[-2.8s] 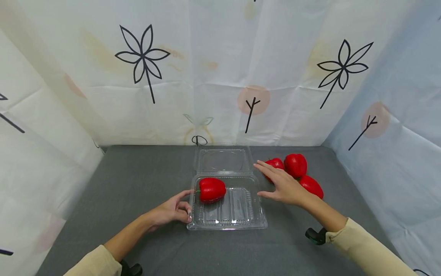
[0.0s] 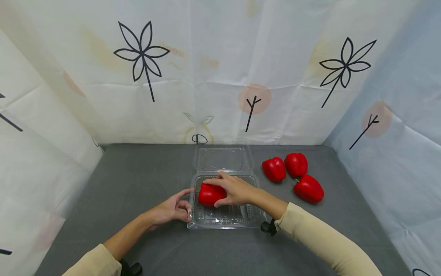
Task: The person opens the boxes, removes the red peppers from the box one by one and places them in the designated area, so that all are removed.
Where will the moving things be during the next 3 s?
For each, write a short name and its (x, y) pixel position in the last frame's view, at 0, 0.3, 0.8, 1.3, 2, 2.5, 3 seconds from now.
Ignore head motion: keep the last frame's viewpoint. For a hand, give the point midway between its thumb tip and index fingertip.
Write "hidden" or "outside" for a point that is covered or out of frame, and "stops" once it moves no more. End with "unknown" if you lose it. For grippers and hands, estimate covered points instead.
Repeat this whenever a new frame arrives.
red bell pepper: (212, 195) (214, 195) (227, 193) (245, 187) (272, 185) (281, 192) (280, 195)
right hand: (208, 195) (209, 196) (224, 194) (242, 188) (272, 187) (281, 193) (279, 196)

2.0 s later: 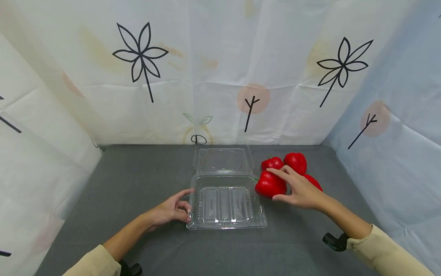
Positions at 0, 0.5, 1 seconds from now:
red bell pepper: (271, 185) (280, 191) (279, 195)
right hand: (271, 186) (280, 193) (278, 195)

